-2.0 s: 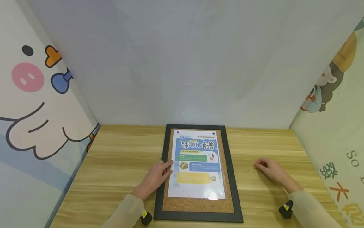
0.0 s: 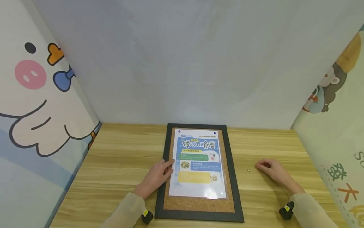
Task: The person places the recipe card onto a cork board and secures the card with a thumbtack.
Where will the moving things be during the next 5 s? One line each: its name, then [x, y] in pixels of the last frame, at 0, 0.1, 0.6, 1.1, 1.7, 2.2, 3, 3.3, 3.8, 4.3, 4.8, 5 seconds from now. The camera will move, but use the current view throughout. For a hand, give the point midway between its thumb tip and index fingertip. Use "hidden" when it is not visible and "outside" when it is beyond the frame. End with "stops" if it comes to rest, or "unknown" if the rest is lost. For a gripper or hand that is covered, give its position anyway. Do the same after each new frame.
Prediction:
pink thumbtack: hidden hidden [253, 166] [240, 167] [218, 173] [197, 181] [179, 191] stops
right hand: [249, 163] [249, 163] [246, 161] [234, 162] [214, 169] [194, 176] [177, 186] [175, 186] [173, 186] [173, 185] stops

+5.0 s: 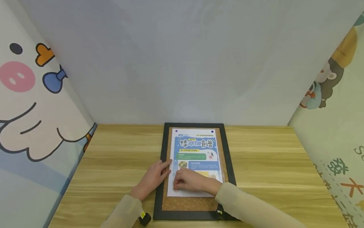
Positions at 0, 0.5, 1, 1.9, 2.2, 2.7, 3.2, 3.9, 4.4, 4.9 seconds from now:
right hand: [172, 184] [171, 186] [171, 186] [170, 186] [170, 186] [171, 185] [183, 178] [228, 163] [239, 163] [239, 164]

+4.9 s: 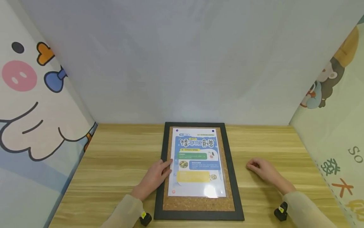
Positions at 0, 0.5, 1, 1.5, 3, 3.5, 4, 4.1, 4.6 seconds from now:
small gold thumbtack: hidden [247, 167] [247, 165] [247, 166] [243, 168] [233, 176] [225, 180] [224, 181] [221, 189]
right hand: [240, 164] [241, 164] [241, 161] [241, 161] [236, 164] [227, 170] [220, 175] [219, 177] [215, 184]

